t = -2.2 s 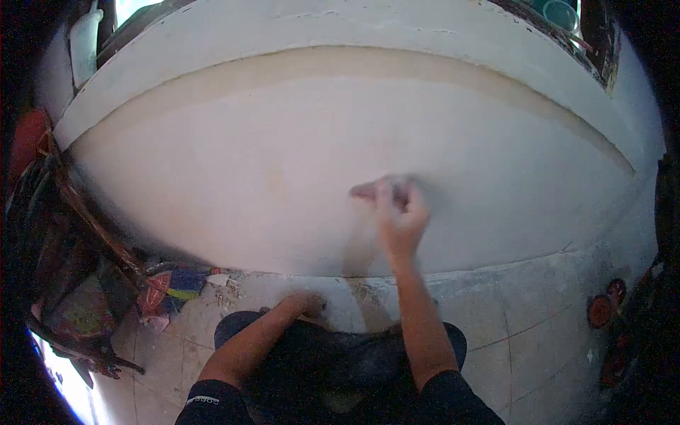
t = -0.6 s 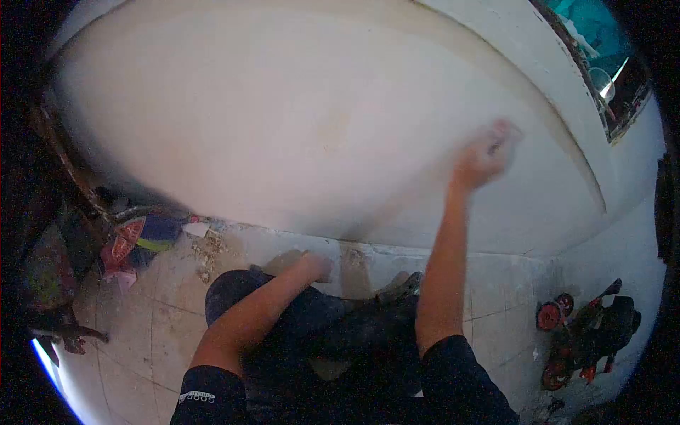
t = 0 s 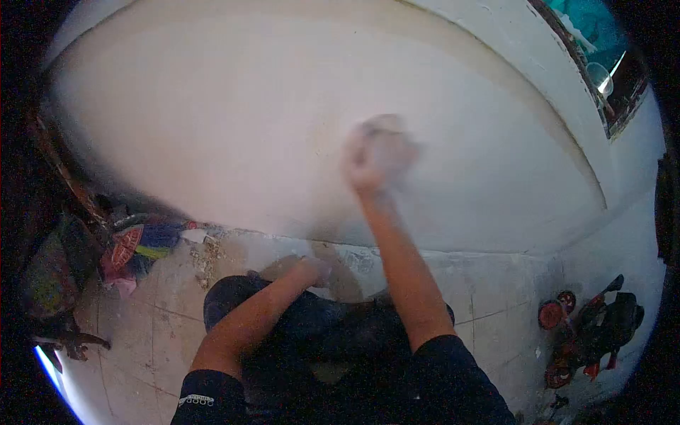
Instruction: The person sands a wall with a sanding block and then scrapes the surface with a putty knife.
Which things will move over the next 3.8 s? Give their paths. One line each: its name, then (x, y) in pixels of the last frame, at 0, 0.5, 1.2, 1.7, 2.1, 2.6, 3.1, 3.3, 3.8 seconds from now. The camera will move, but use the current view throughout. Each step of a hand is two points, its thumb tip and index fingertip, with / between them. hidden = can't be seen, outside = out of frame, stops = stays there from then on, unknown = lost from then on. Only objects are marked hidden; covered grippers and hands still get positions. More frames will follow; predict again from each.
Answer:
folded reddish-brown sandpaper: (387, 136) (407, 141) (440, 153) (423, 164) (393, 161) (417, 182) (429, 171) (428, 164) (416, 182)
left hand: (324, 281)/(320, 270) (327, 284)/(326, 272) (326, 285)/(321, 275) (325, 284)/(319, 274) (330, 281)/(324, 273) (321, 281)/(314, 273) (317, 283)/(310, 274) (313, 281)/(307, 273) (318, 281)/(312, 276)
right hand: (364, 128)/(373, 135) (385, 133)/(393, 132) (418, 146)/(424, 141) (405, 164)/(412, 154) (371, 155)/(380, 154) (406, 182)/(408, 174) (444, 165)/(434, 169) (438, 162)/(431, 165) (427, 178)/(418, 179)

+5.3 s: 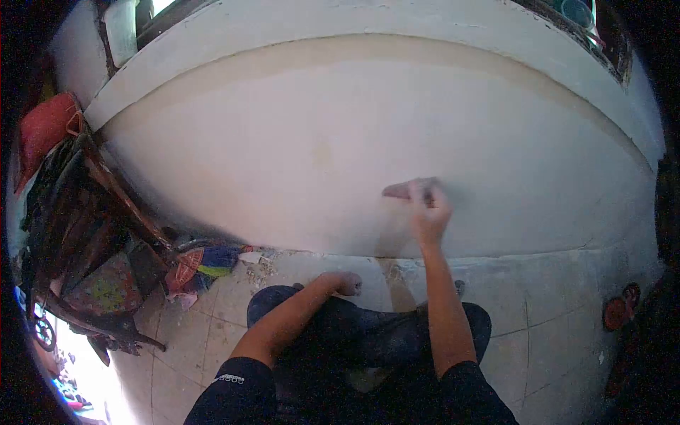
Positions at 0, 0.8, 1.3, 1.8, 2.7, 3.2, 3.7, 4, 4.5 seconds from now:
folded reddish-brown sandpaper: (410, 190) (398, 191) (418, 179) (435, 174) (449, 171) (464, 172) (445, 169) (439, 162) (447, 165)
right hand: (418, 180)/(416, 184) (413, 182)/(412, 186) (427, 174)/(422, 179) (439, 170)/(435, 176) (450, 166)/(444, 170) (465, 169)/(460, 171) (452, 161)/(444, 169) (440, 158)/(433, 164) (448, 158)/(442, 164)

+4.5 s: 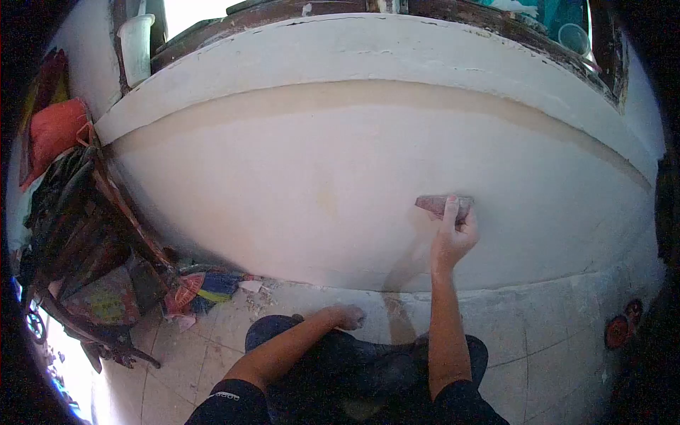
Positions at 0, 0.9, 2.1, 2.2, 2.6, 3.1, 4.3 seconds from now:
folded reddish-brown sandpaper: (444, 206) (441, 208) (433, 208) (409, 217) (423, 214) (424, 219) (431, 212)
right hand: (445, 199)/(440, 204) (452, 202)/(443, 207) (441, 202)/(432, 207) (416, 210)/(411, 216) (427, 212)/(424, 218) (434, 209)/(430, 214) (442, 205)/(433, 212)

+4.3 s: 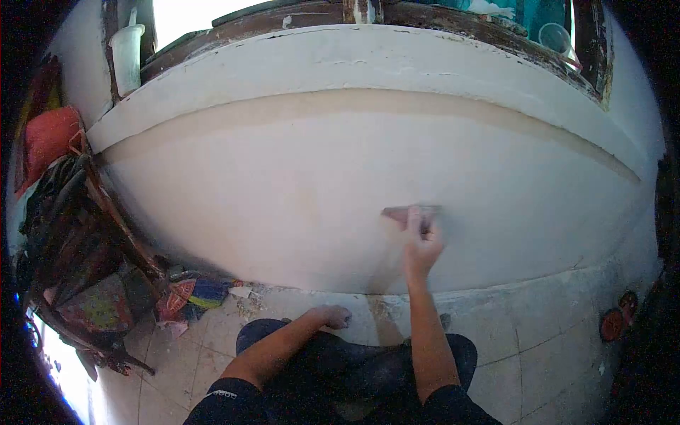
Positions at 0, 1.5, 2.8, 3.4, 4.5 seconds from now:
folded reddish-brown sandpaper: (410, 215) (389, 222) (386, 225) (426, 211) (389, 228)
right hand: (420, 207)/(412, 214) (398, 218)/(397, 221) (390, 220)/(390, 228) (428, 207)/(423, 212) (398, 221)/(395, 225)

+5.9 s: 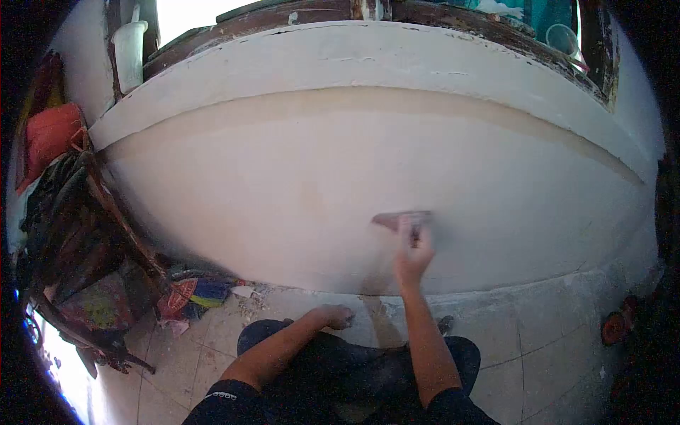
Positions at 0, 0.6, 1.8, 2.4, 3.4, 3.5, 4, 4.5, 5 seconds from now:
folded reddish-brown sandpaper: (402, 221) (425, 217) (425, 215) (399, 221) (420, 213) (406, 217) (398, 220) (396, 219) (404, 214)
right hand: (398, 220)/(397, 225) (434, 215)/(426, 219) (430, 211)/(425, 219) (403, 217)/(404, 223) (418, 211)/(414, 216) (409, 214)/(405, 219) (406, 215)/(405, 223) (399, 215)/(399, 221) (400, 212)/(399, 216)

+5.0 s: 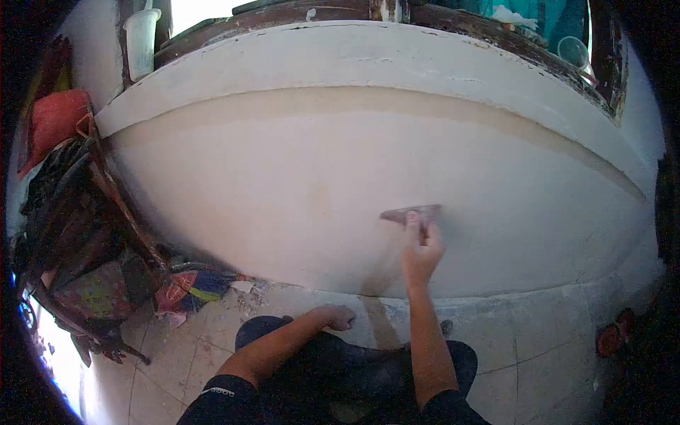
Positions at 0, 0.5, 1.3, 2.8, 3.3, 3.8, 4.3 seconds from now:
folded reddish-brown sandpaper: (411, 216) (428, 212) (387, 225) (430, 214) (436, 214) stops
right hand: (408, 214)/(406, 217) (426, 211)/(420, 216) (387, 226)/(389, 230) (431, 214)/(426, 216) (443, 214)/(433, 219) (444, 210)/(434, 212) (443, 213)/(437, 221)

